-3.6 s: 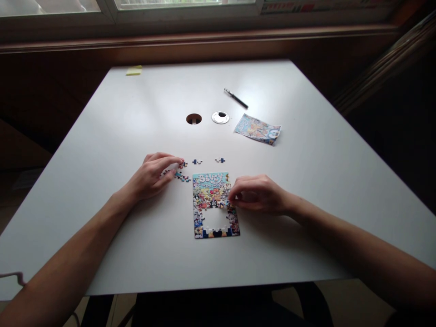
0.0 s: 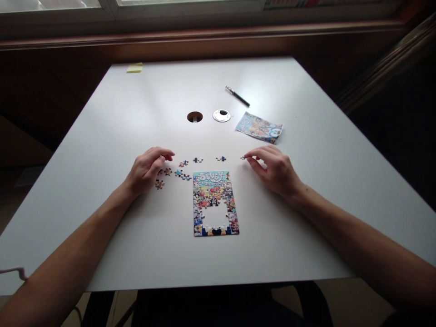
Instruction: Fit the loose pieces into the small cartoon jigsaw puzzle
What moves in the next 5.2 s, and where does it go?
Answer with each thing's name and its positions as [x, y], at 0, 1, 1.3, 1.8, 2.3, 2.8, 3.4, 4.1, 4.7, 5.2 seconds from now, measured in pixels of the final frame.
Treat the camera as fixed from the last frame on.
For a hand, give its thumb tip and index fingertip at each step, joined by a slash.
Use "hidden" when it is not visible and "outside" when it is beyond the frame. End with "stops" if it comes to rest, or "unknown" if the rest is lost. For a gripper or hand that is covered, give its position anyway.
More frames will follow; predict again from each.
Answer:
pink and orange jigsaw piece: [160, 184] [160, 184] [160, 184] [173, 189] [175, 189] [178, 190] [216, 202] [217, 201] stops
left hand: [164, 158]/[174, 156] [156, 158]/[162, 155] [158, 158]/[164, 157] [170, 188]/[173, 191] [170, 190]/[175, 188] [175, 191]/[176, 191] [211, 203]/[215, 202] [212, 203]/[215, 201] [212, 208]/[217, 209] [213, 208]/[216, 209]
right hand: [250, 161]/[245, 161] [249, 163]/[243, 161] [249, 163]/[243, 161] [250, 163]/[243, 161] [249, 163]/[243, 162] [250, 164]/[242, 161] [224, 209]/[222, 199] [225, 202]/[223, 199] [228, 203]/[228, 201] [228, 203]/[228, 201]

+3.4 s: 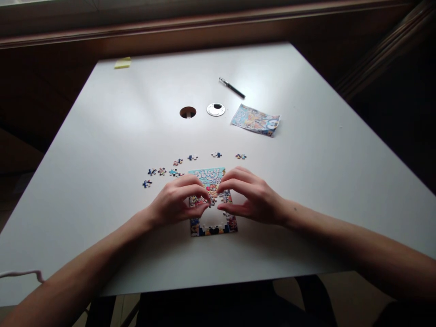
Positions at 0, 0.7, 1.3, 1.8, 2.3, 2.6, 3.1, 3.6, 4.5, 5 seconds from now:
right hand: [220, 208]/[218, 198] [222, 200]/[219, 198] [225, 201]/[225, 199] [225, 200]/[225, 199] [224, 201]/[224, 199] [224, 201]/[223, 199] [225, 202]/[222, 199] [225, 201]/[222, 199] stops

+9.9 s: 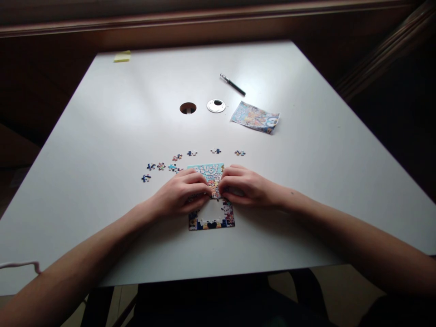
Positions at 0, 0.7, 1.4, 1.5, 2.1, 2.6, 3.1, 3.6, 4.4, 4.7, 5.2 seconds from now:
orange and teal jigsaw piece: [240, 153] [240, 153] [240, 153] [240, 153] [240, 156] [240, 155] [243, 153] [243, 156] [235, 161] [235, 154] [234, 155]
left hand: [206, 197]/[214, 195] [205, 197]/[213, 195] [202, 189]/[210, 190] [197, 181]/[204, 182] [187, 174]/[191, 173] [184, 173]/[188, 173] [182, 174]/[187, 173] [185, 177]/[190, 175] [155, 154]/[159, 152] [153, 159]/[157, 157] [178, 157]/[177, 158]
right hand: [225, 194]/[222, 195] [225, 194]/[222, 195] [234, 169]/[231, 171] [238, 159]/[235, 156] [243, 152]/[239, 149] [241, 157]/[238, 154] [244, 151]/[240, 154] [243, 152]/[240, 154] [238, 161]/[235, 155] [238, 157]/[239, 153] [240, 156]/[237, 147]

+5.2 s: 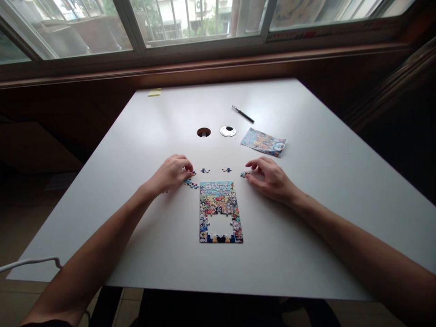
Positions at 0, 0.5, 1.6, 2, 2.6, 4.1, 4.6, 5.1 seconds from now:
red and navy jigsaw piece: [192, 174] [228, 200] [211, 216] [211, 216] [213, 215] stops
left hand: [193, 173]/[193, 174] [228, 202]/[227, 202] [198, 221]/[208, 222] [199, 220]/[209, 220] [199, 221]/[212, 217] [168, 180]/[171, 179] [166, 170]/[167, 171] [163, 171]/[168, 171]
right hand: [249, 175]/[247, 167] [235, 203]/[232, 201] [220, 215]/[221, 218] [218, 215]/[220, 218] [222, 213]/[217, 214] [257, 164]/[254, 164] stops

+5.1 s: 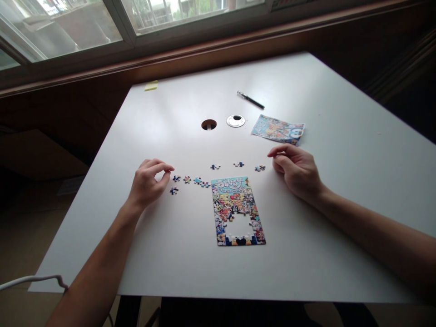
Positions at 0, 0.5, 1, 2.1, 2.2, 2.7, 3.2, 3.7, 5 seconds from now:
yellow multicolored jigsaw piece: [187, 179] [188, 179] [199, 185] [238, 214] [238, 214] [235, 216] [236, 217] stops
left hand: [170, 172]/[175, 171] [185, 181]/[188, 178] [197, 190]/[202, 188] [236, 217]/[231, 213] [233, 214]/[231, 210] [223, 223]/[234, 222] [224, 225]/[234, 223] [224, 229]/[239, 221] [226, 228]/[239, 219]
right hand: [274, 156]/[270, 157] [274, 157]/[270, 157] [273, 159]/[266, 160] [244, 216]/[242, 215] stops

